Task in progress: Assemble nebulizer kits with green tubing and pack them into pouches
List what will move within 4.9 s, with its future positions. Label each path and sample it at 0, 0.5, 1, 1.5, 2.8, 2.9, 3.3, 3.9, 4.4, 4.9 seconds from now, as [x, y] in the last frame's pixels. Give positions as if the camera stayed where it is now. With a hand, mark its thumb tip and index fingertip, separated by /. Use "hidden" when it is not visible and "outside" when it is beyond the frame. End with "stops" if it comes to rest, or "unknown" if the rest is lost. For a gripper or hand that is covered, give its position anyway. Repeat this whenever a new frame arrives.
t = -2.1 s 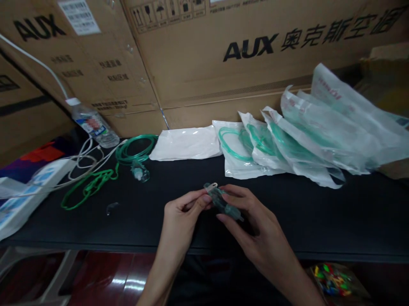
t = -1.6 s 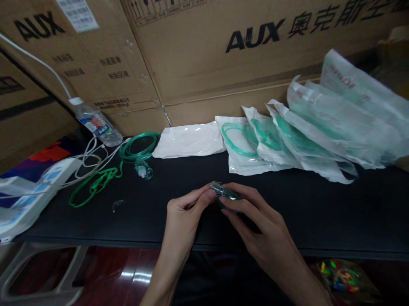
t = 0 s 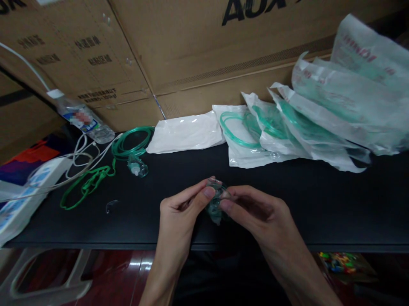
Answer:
left hand: [213, 187]/[209, 179] [217, 189]/[217, 181] [218, 192]/[221, 185] [219, 198]/[222, 192] [215, 194]/[217, 190] [215, 194]/[217, 191] [215, 196]/[215, 193] [215, 192]/[216, 188] [215, 191]/[216, 188] [217, 195]/[216, 187]
right hand: [219, 204]/[218, 197] [229, 198]/[226, 195] [230, 200]/[223, 198] [225, 207]/[219, 203] [226, 208]/[221, 197] [226, 208]/[221, 197] [223, 209]/[220, 197] [220, 207]/[217, 197] [226, 205]/[221, 195] [229, 211]/[220, 201]

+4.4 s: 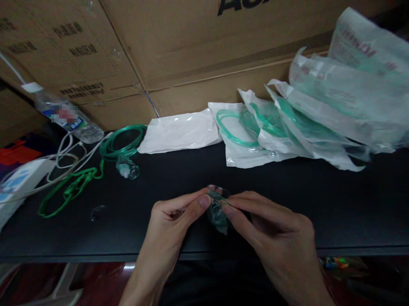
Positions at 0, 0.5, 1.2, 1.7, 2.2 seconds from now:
clear green nebulizer mask: [217, 209] [220, 206] [219, 214] [219, 218] [220, 219]
left hand: [211, 195]/[212, 190] [214, 198]/[212, 189] [213, 200]/[213, 193] [213, 204]/[214, 198] [215, 210]/[215, 200]
right hand: [224, 209]/[218, 200] [227, 216]/[218, 207] [224, 214]/[217, 203] [220, 216]/[215, 203] [221, 218]/[215, 206]

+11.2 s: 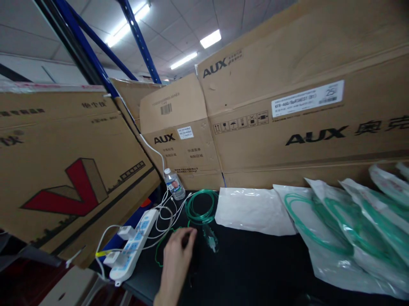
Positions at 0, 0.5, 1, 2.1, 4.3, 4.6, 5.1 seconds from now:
green elastic strap: hidden [179, 233] hidden [291, 251] [286, 251] [286, 253] [289, 264]
left hand: [199, 232]/[200, 233] [181, 201]/[180, 204] [235, 204]/[228, 202] outside outside outside outside

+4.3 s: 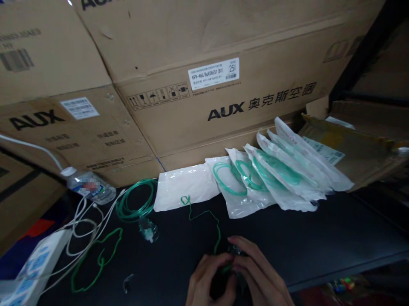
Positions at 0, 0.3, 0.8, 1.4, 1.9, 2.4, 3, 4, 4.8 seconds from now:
clear green nebulizer mask: [235, 257] [236, 264] [232, 264] [228, 256] [233, 254] [233, 247] [225, 250] [223, 260] [223, 271]
green elastic strap: [208, 214] [208, 216] [210, 223] [206, 215] [207, 217] [214, 244] [210, 252] [194, 249] [194, 250]
left hand: [226, 277]/[235, 261] [223, 279]/[234, 263] [221, 280]/[230, 264] [223, 272]/[220, 236] [191, 196]/[189, 197] [209, 238]/[210, 235] [215, 253]/[220, 248] [221, 262]/[226, 267] [217, 281]/[227, 290]
right hand: [238, 265]/[225, 261] [242, 267]/[229, 267] [253, 267]/[247, 263] [231, 252]/[227, 247] [238, 248]/[229, 237] [243, 245]/[235, 237] [231, 246]/[224, 239] [234, 256]/[226, 257] [232, 277]/[222, 273]

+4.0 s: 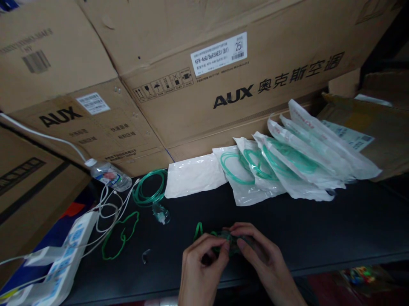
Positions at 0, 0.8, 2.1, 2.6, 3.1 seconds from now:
clear green nebulizer mask: [229, 241] [229, 252] [232, 256] [228, 251] [228, 253]
green elastic strap: [201, 231] [202, 232] [211, 249] [213, 249] [216, 253]
left hand: [227, 244]/[232, 248] [223, 260]/[232, 268] [232, 261]/[233, 259] [230, 263]/[236, 255] [225, 267]/[231, 262]
right hand: [238, 238]/[232, 239] [238, 257]/[228, 253] [236, 250]/[236, 257] [237, 251]/[234, 257] [248, 249]/[246, 254]

